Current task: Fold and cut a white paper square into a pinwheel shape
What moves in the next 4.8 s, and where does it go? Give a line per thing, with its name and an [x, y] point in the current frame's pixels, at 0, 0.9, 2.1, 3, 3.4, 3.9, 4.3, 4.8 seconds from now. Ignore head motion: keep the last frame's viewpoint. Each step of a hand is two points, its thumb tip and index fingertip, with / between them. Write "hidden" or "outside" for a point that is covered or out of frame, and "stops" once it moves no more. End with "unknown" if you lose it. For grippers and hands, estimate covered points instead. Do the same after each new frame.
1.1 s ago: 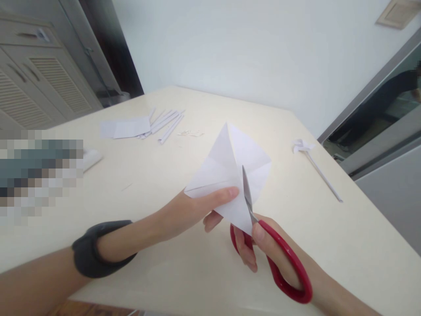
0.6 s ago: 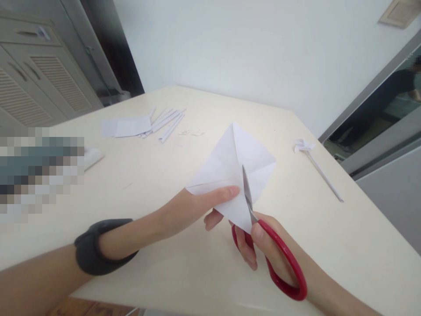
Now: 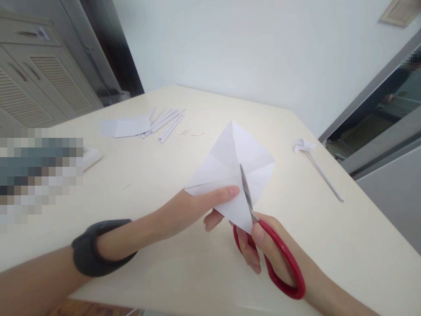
white paper square with diagonal slits: [236, 173] [239, 180] [212, 156] [229, 200] [245, 185] [257, 177] [253, 181] [257, 190]
red-handled scissors: [258, 230] [261, 229] [256, 219] [284, 198] [298, 194] [308, 202] [306, 207] [335, 206]
left hand: [237, 185]/[207, 221] [243, 191]/[211, 227] [209, 156]/[202, 177] [226, 195]/[231, 209] [249, 219]/[245, 224] [249, 198]/[250, 197] [253, 208]/[251, 231] [248, 211]/[235, 230]
right hand: [248, 221]/[236, 254] [255, 217]/[248, 255] [254, 204]/[238, 241] [249, 210]/[253, 210] [264, 196]/[259, 196] [267, 197]/[263, 189] [265, 201]/[262, 200] [280, 198]/[287, 197]

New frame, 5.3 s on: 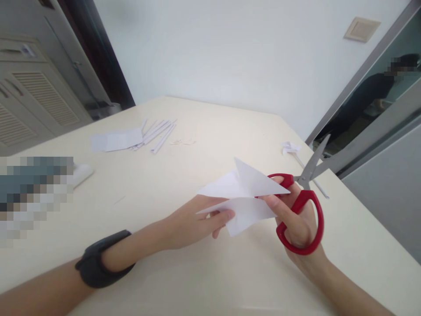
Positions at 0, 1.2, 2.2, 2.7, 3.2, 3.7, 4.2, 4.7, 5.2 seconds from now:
white paper square with diagonal slits: [245, 197] [255, 191] [250, 198] [252, 196] [252, 195] [251, 195] [238, 197] [226, 178] [207, 152]
red-handled scissors: [301, 192] [286, 192] [277, 193] [278, 192] [279, 192] [279, 189] [275, 199] [266, 194] [246, 215]
left hand: [235, 213]/[222, 236] [213, 193]/[211, 194] [120, 152]/[103, 140] [122, 151]/[108, 143] [163, 148]/[169, 146] [219, 200]/[227, 198] [236, 201]/[239, 200] [223, 187]/[222, 179] [206, 169]/[195, 191]
right hand: [265, 195]/[270, 191] [259, 189]/[259, 190] [254, 191]/[255, 195] [255, 189]/[253, 188] [262, 188]/[255, 184] [259, 188]/[252, 182] [247, 201]/[243, 192] [260, 187]/[250, 201] [234, 218]/[218, 235]

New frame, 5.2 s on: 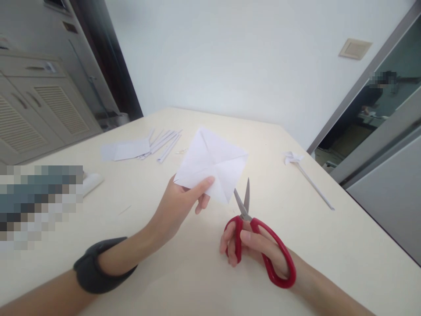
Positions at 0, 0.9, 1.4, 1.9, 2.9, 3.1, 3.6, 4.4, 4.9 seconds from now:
white paper square with diagonal slits: [213, 164] [221, 170] stops
red-handled scissors: [251, 227] [247, 238] stops
left hand: [213, 180]/[201, 202] [219, 192]/[207, 213] [218, 193]/[206, 213] [219, 193]/[209, 208] [220, 193]/[208, 212] [220, 193]/[208, 210] [220, 194]/[202, 207] [219, 193]/[199, 207] [220, 193]/[200, 209]
right hand: [240, 231]/[224, 248] [233, 263]/[230, 262] [233, 261]/[221, 260] [233, 269]/[229, 271] [233, 266]/[220, 260] [232, 265]/[222, 264] [233, 254]/[224, 264] [234, 246]/[235, 263] [232, 245]/[236, 265]

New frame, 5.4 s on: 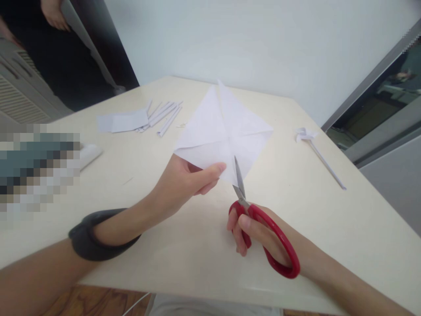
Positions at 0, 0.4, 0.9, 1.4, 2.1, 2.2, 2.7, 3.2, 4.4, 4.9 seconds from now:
white paper square with diagonal slits: [226, 137] [225, 137] [226, 139] [227, 142] [226, 142] [226, 142] [228, 144] [228, 143] [232, 145] [232, 153]
left hand: [223, 164]/[201, 181] [224, 165]/[201, 181] [225, 165]/[203, 181] [226, 168]/[199, 185] [227, 168]/[203, 185] [227, 167]/[204, 185] [229, 169]/[199, 189] [228, 170]/[202, 190] [228, 170]/[204, 195] [231, 171]/[207, 196]
right hand: [235, 221]/[236, 238] [235, 221]/[235, 237] [235, 218]/[237, 238] [238, 214]/[237, 234] [235, 211]/[236, 235] [236, 210]/[236, 234] [240, 205]/[238, 231] [240, 204]/[237, 230] [244, 208]/[230, 223] [243, 201]/[236, 226]

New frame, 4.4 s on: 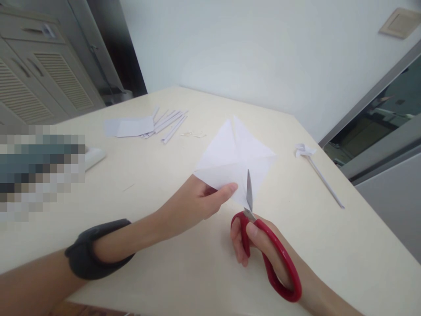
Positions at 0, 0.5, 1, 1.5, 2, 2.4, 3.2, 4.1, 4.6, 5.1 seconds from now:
white paper square with diagonal slits: [237, 162] [238, 169] [236, 172] [237, 174] [239, 179] [240, 180] [240, 182] [240, 180] [240, 181] [242, 183]
red-handled scissors: [255, 226] [254, 227] [257, 224] [256, 226] [263, 231] [259, 233] stops
left hand: [232, 185]/[207, 210] [235, 187]/[210, 211] [235, 187]/[211, 212] [235, 188]/[210, 211] [242, 193]/[212, 220] [240, 195]/[207, 220] [241, 203]/[207, 225] [236, 186]/[215, 211] [238, 188]/[214, 214] [239, 191]/[217, 215]
right hand: [248, 226]/[232, 241] [246, 219]/[237, 244] [247, 219]/[236, 244] [246, 221]/[237, 246] [251, 215]/[242, 243] [246, 220]/[242, 248] [244, 224]/[235, 249] [245, 223]/[238, 248] [248, 220]/[236, 249] [251, 218]/[238, 249]

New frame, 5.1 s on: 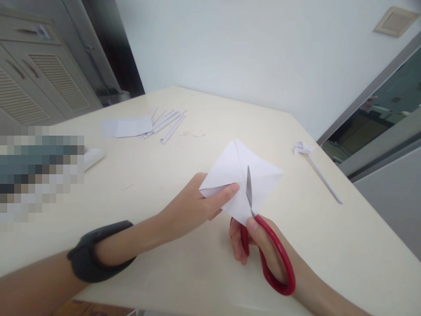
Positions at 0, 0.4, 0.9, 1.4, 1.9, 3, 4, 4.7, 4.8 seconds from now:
white paper square with diagonal slits: [241, 179] [241, 181] [243, 183] [238, 176] [223, 154] [252, 203] [248, 206] [238, 246] [241, 239]
red-handled scissors: [256, 224] [256, 224] [257, 224] [255, 224] [255, 207] hidden [271, 221] stops
left hand: [239, 186]/[217, 210] [240, 190]/[218, 211] [241, 190]/[220, 210] [235, 181]/[214, 204] [219, 159]/[223, 169] [239, 212]/[251, 204] [247, 168]/[254, 176] [250, 215]/[252, 221] [252, 211]/[252, 220]
right hand: [251, 212]/[239, 243] [250, 211]/[239, 242] [246, 214]/[246, 254] [243, 217]/[236, 241] [262, 214]/[256, 207] unknown

